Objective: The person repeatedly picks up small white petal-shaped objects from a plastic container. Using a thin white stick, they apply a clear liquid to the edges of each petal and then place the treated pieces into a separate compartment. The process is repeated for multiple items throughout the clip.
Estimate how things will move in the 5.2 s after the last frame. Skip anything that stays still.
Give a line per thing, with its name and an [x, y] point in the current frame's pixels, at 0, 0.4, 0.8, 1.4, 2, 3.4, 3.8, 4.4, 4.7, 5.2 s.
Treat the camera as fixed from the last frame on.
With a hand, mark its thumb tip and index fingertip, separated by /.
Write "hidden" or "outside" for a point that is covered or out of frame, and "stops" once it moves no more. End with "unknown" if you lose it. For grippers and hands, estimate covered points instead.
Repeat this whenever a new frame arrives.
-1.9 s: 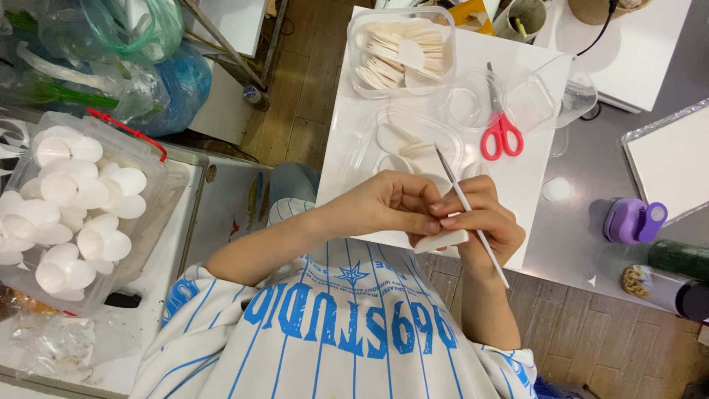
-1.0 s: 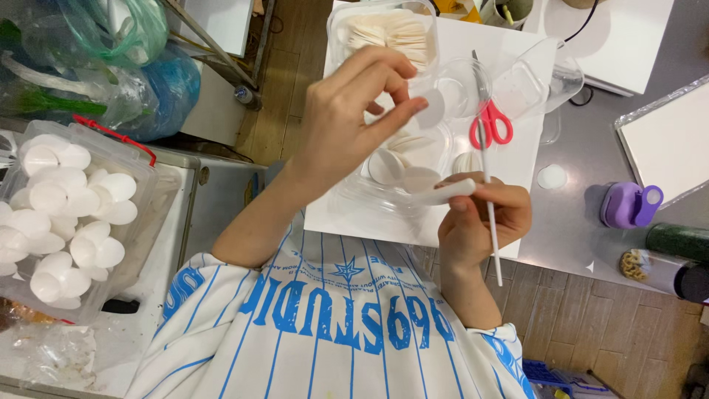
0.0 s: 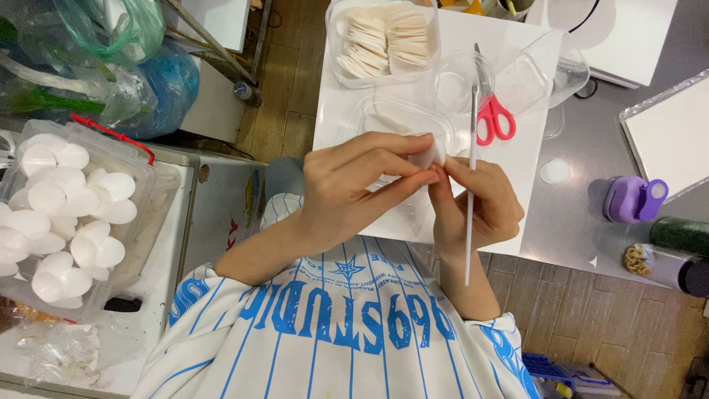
thin white brush: [471, 186] [466, 187] [460, 180] [462, 183] [480, 182] [465, 195] [609, 218] [555, 222] [560, 218] [567, 186]
stack of folded white petals: [428, 158] [425, 169] [420, 159] [421, 195] [433, 179] [418, 187] [585, 161] hidden hidden hidden
left hand: [424, 179]/[416, 169] [421, 178]/[421, 150] [422, 169]/[413, 151] [418, 186]/[417, 166] [423, 211]/[438, 148] [400, 229]/[414, 166] [390, 217]/[399, 146] [385, 195]/[395, 156] [386, 197]/[396, 159] [370, 196]/[376, 160]
right hand: [435, 163]/[454, 161] [420, 176]/[442, 175] [420, 171]/[435, 163] [431, 190]/[443, 179] [438, 181]/[458, 172] [427, 214]/[457, 190] [566, 181]/[608, 179] [560, 190]/[567, 195] [515, 201]/[541, 171] [487, 202]/[506, 155]

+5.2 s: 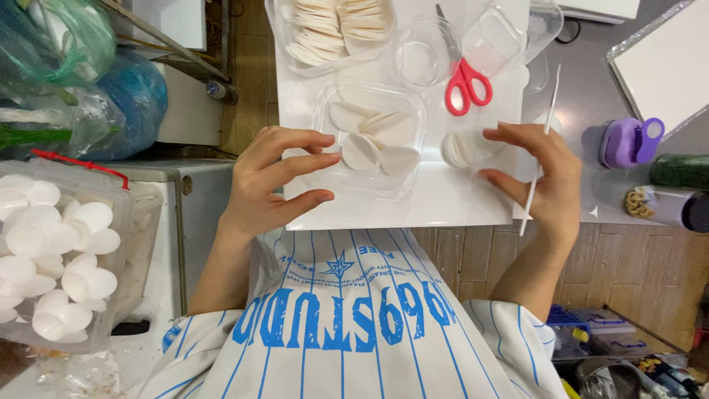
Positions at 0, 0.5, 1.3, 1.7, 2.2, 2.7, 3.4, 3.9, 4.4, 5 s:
thin white brush: [539, 153] [528, 182] [562, 196] [570, 166] [565, 136] [550, 197] [464, 195] [504, 195] [497, 193] [484, 179]
stack of folded white petals: [459, 150] [474, 162] [521, 173] [535, 157] stops
white paper circles: [542, 132] [542, 132] [542, 132] [542, 132] [543, 130] [501, 173] [423, 164] [425, 168] [417, 161] [424, 164]
left hand: [336, 197]/[334, 160] [337, 182]/[337, 146] [336, 168]/[337, 139] [325, 159]/[319, 137] [303, 150]/[297, 128] [341, 157]/[330, 128] [380, 168]/[375, 137] [375, 154]/[363, 135] [383, 164]/[377, 147] [386, 161]/[403, 139]
right hand: [462, 181]/[473, 130] [501, 162]/[502, 150] [529, 165]/[537, 162] [548, 134]/[570, 136] [535, 116]/[572, 100] [500, 173]/[542, 150] [430, 169]/[435, 161] [445, 168]/[450, 160] [438, 152]/[435, 151] [439, 166]/[446, 160]

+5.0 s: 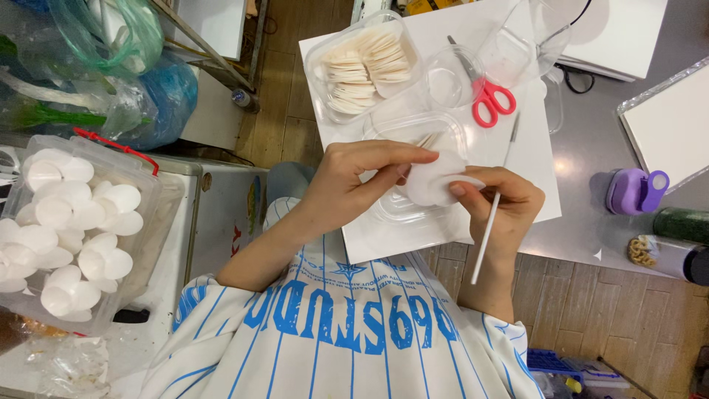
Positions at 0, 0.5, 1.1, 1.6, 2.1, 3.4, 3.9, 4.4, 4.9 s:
thin white brush: [495, 199] [476, 202] [456, 201] [465, 194] [476, 185] [451, 182] [445, 188] [450, 182] [422, 214]
white paper circles: [440, 180] [434, 163] [406, 162] [426, 157] [431, 154] [410, 174] [395, 178] [402, 156] [387, 216]
white board: [432, 131] [432, 131] [432, 131] [432, 131] [428, 125] [416, 132] stops
left hand: [408, 171]/[426, 152] [406, 164]/[401, 141] [374, 173]/[354, 141] [306, 166]/[282, 149] [336, 183]/[336, 175] [360, 156]/[351, 151] [369, 178]/[378, 171] [366, 179]/[352, 172] [375, 226]/[365, 209]
right hand: [454, 183]/[461, 179] [442, 178]/[450, 175] [418, 179]/[427, 174] [436, 174]/[443, 165] [438, 166]/[453, 156] [416, 168]/[422, 165] [410, 180]/[413, 171] [416, 166]/[411, 161] [420, 245]/[396, 222]

